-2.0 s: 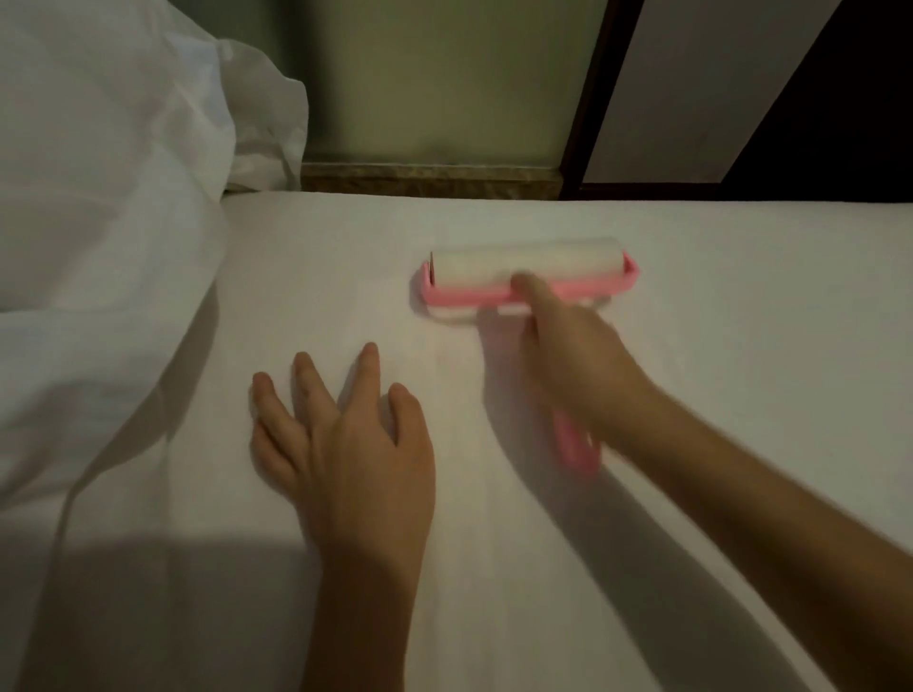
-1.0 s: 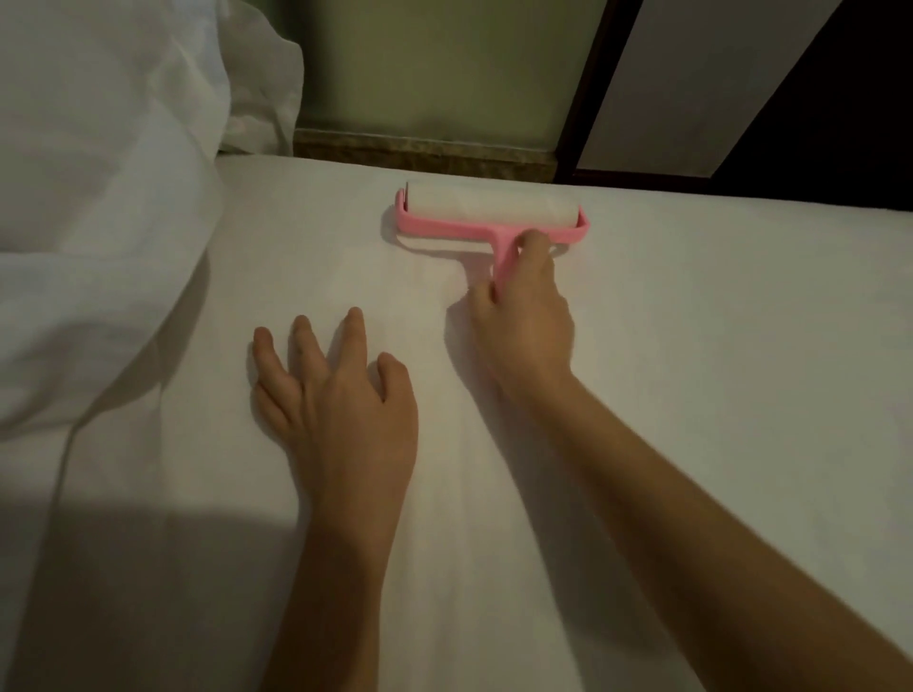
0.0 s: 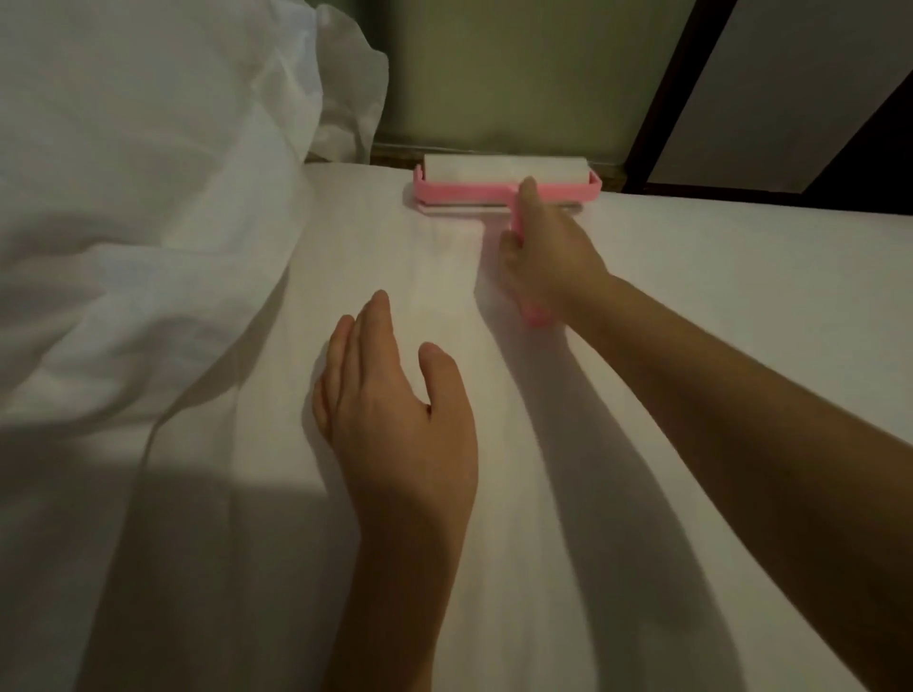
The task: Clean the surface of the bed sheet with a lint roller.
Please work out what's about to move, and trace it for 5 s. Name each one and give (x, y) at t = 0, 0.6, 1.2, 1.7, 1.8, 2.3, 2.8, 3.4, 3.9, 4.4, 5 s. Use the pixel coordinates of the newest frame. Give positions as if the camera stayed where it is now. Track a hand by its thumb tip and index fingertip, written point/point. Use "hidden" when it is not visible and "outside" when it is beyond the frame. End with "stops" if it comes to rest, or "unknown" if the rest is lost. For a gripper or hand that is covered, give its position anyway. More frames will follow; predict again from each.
pink lint roller: (508, 187) (489, 197) (463, 227) (453, 219) (457, 272) (438, 252) (430, 238) (443, 275) (490, 372) outside hidden
left hand: (428, 346)/(380, 289) (399, 353)/(333, 314) (360, 352)/(320, 326) (401, 379)/(324, 359) (388, 377)/(312, 356) (397, 367)/(300, 361) (377, 363)/(291, 355) (347, 371)/(280, 363) (374, 562)/(323, 478) (425, 634)/(390, 527) unknown
right hand: (502, 229)/(521, 173) (462, 248)/(497, 180) (443, 282)/(476, 210) (434, 279)/(460, 206) (431, 345)/(452, 254) (417, 323)/(439, 237) (432, 293)/(442, 220) (460, 350)/(469, 262) (521, 445)/(522, 341) unknown

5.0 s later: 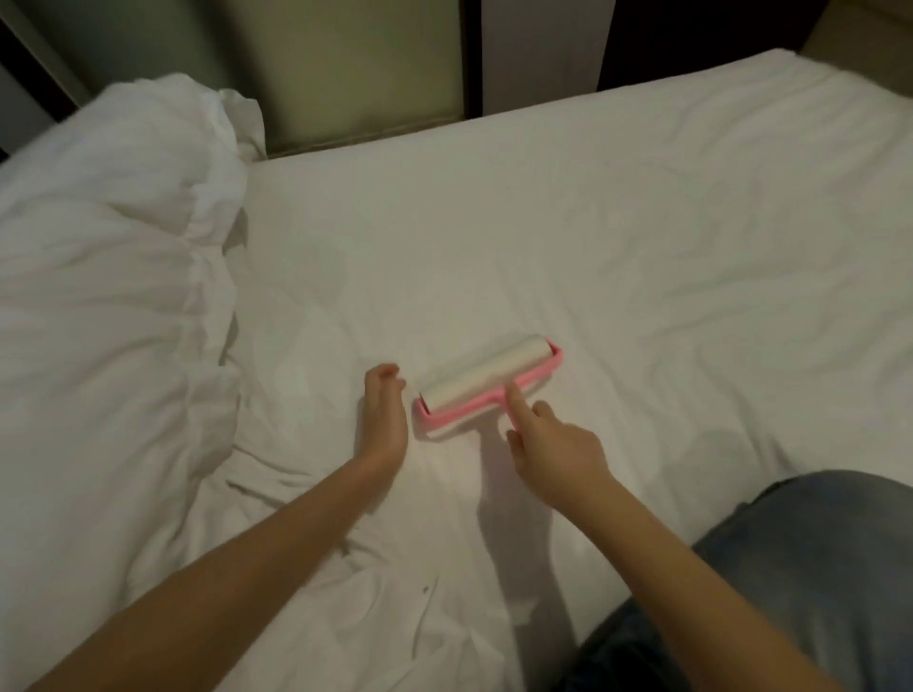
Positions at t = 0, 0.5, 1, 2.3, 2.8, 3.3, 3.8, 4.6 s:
pink lint roller: (492, 388) (472, 368) (500, 335) (604, 359) (519, 454) (479, 477) (673, 351) (650, 395)
left hand: (398, 377)/(400, 366) (480, 410)/(443, 387) (484, 370)/(483, 315) (565, 387)/(584, 344) (478, 483)/(505, 426) (429, 503)/(459, 448) (629, 374)/(656, 336) (593, 404)/(629, 371)
right hand: (507, 424)/(504, 370) (563, 415)/(589, 363) (565, 471)/(606, 403) (607, 543)/(658, 436) (617, 555)/(665, 443) (614, 546)/(687, 443) (615, 537)/(704, 446) (700, 459)/(728, 421)

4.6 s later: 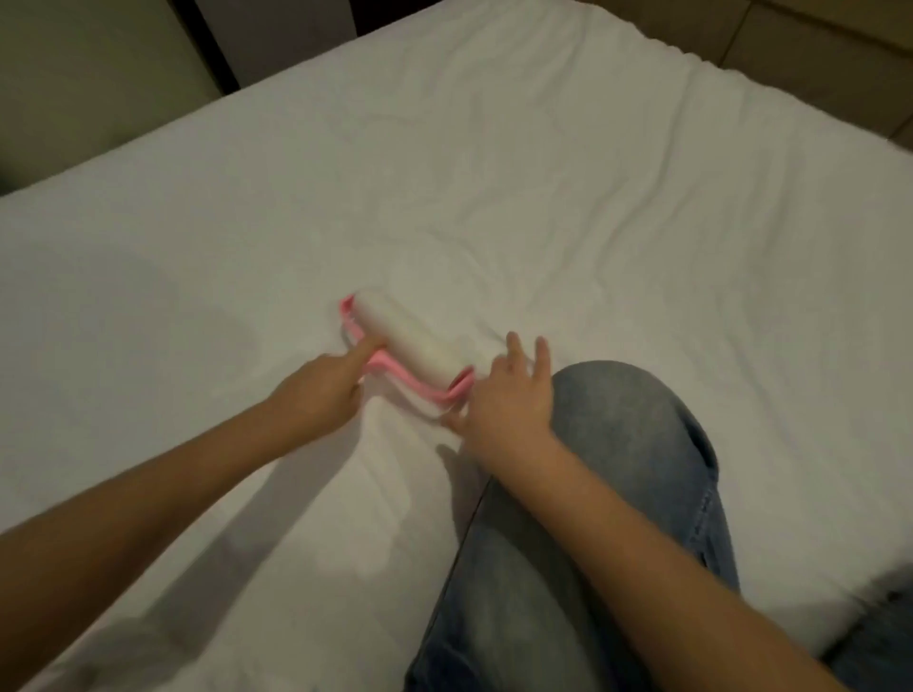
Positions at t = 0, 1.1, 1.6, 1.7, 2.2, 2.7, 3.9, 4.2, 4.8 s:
pink lint roller: (405, 352) (579, 295) (655, 266) (611, 306) (682, 245) (632, 290) (564, 381) (630, 351) (711, 398)
left hand: (350, 384)/(380, 337) (536, 325)/(561, 288) (618, 297)/(639, 255) (577, 336)/(600, 296) (640, 267)/(663, 231) (609, 315)/(614, 280) (519, 414)/(547, 362) (591, 384)/(622, 334) (658, 422)/(707, 375)
right hand: (450, 399)/(474, 351) (665, 369)/(696, 325) (741, 356)/(738, 332) (738, 359)/(737, 337) (733, 309)/(745, 273) (743, 360)/(764, 315) (736, 416)/(768, 376) (740, 523)/(776, 486) (771, 539)/(799, 508)

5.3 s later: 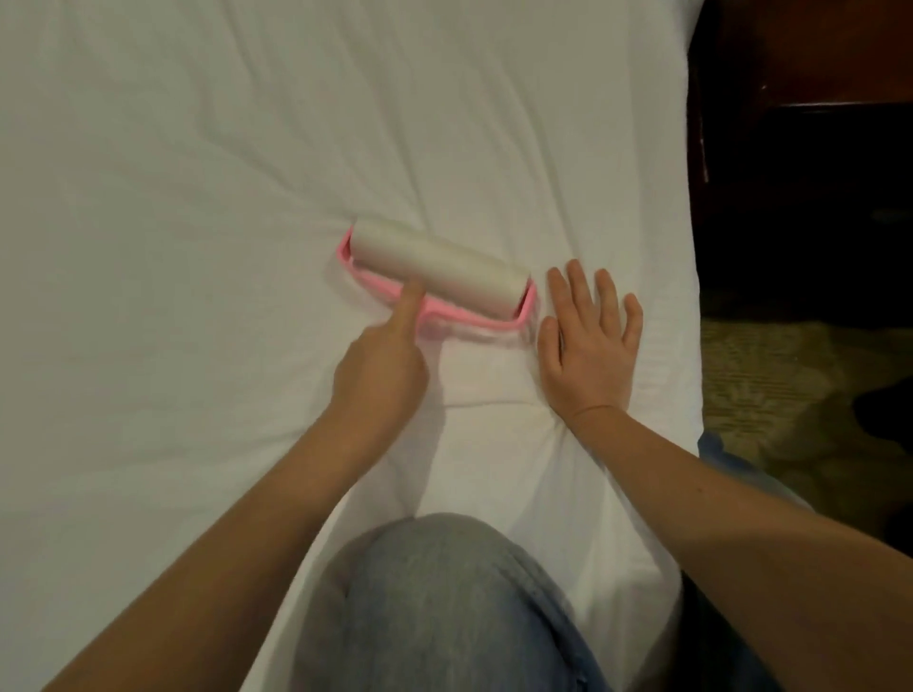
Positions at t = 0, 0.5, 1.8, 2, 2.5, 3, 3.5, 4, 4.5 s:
pink lint roller: (435, 282) (410, 400) (591, 271) (555, 273) (454, 358) (270, 545) outside (249, 563) (246, 579)
left hand: (400, 340)/(414, 263) (399, 448)/(397, 379) (576, 287)/(563, 256) (529, 297)/(529, 262) (432, 385)/(429, 340) (235, 589)/(248, 522) outside/(153, 691) (236, 605)/(227, 539) (222, 620)/(211, 557)
right hand: (554, 314)/(559, 272) (611, 338)/(626, 288) (659, 355)/(676, 305) (658, 351)/(679, 305) (655, 381)/(662, 342) (614, 476)/(612, 410) (581, 494)/(586, 399) (443, 513)/(428, 438) (411, 450)/(402, 381)

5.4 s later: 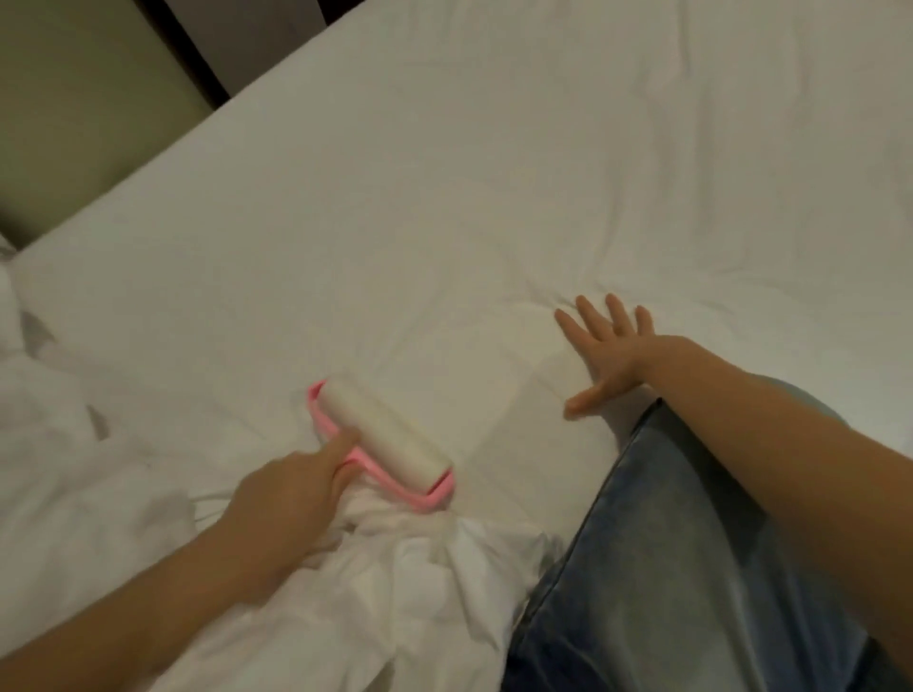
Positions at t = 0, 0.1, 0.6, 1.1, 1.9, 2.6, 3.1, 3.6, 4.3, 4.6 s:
pink lint roller: (378, 445) (374, 454) (358, 444) (469, 329) (398, 420) (479, 323) (507, 303) (436, 381) (297, 424) (349, 290)
left hand: (368, 457)/(371, 414) (358, 470)/(361, 428) (345, 451)/(347, 420) (456, 329)/(451, 309) (384, 410)/(371, 380) (439, 375)/(452, 302) (465, 327)/(490, 282) (376, 413)/(400, 349) (259, 454)/(282, 401) (328, 332)/(332, 284)
right hand: (562, 413)/(560, 309) (554, 427)/(545, 312) (555, 433)/(551, 319) (565, 422)/(567, 312) (557, 423)/(561, 318) (561, 407)/(579, 310) (560, 412)/(587, 308) (558, 423)/(580, 310) (451, 425)/(479, 323) (463, 427)/(486, 339)

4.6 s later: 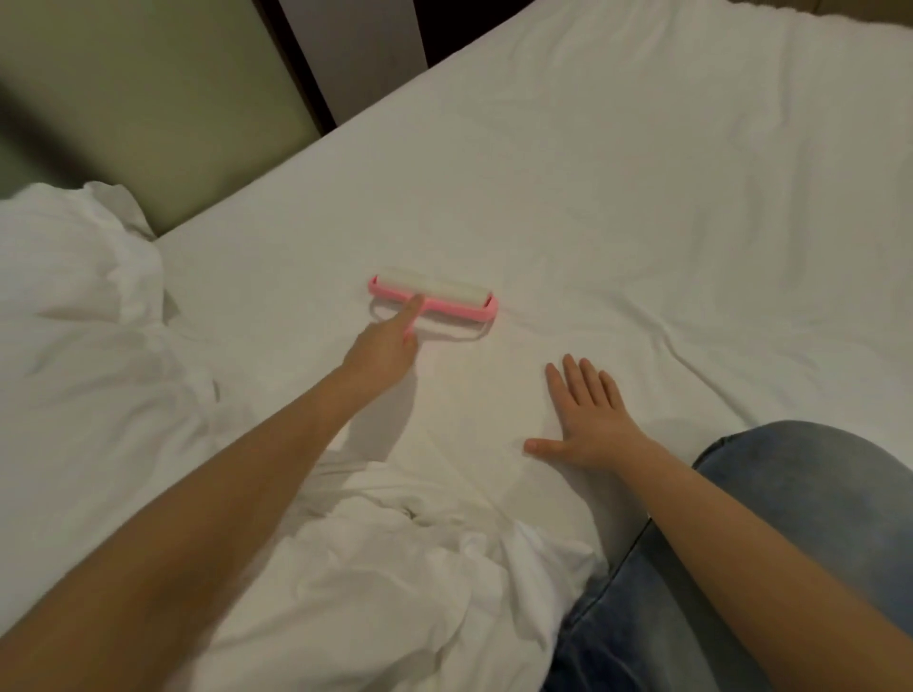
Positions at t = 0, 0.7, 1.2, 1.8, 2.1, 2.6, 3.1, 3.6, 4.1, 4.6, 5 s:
pink lint roller: (432, 300) (440, 302) (432, 335) (445, 344) (455, 346) (484, 277) (497, 317) (504, 392) (523, 333) (529, 304) (323, 385)
left hand: (409, 335)/(418, 292) (428, 335)/(435, 293) (403, 359)/(418, 322) (424, 377)/(431, 330) (443, 380)/(447, 330) (479, 306)/(478, 266) (479, 345)/(485, 300) (491, 420)/(500, 371) (509, 357)/(517, 314) (513, 329)/(528, 288) (305, 401)/(312, 363)
right hand: (521, 440)/(551, 360) (527, 437)/(559, 359) (518, 419)/(558, 353) (522, 436)/(552, 362) (526, 440)/(560, 362) (534, 433)/(589, 357) (543, 458)/(585, 366) (561, 453)/(629, 369) (561, 458)/(625, 366) (556, 460)/(585, 370) (428, 417)/(465, 336)

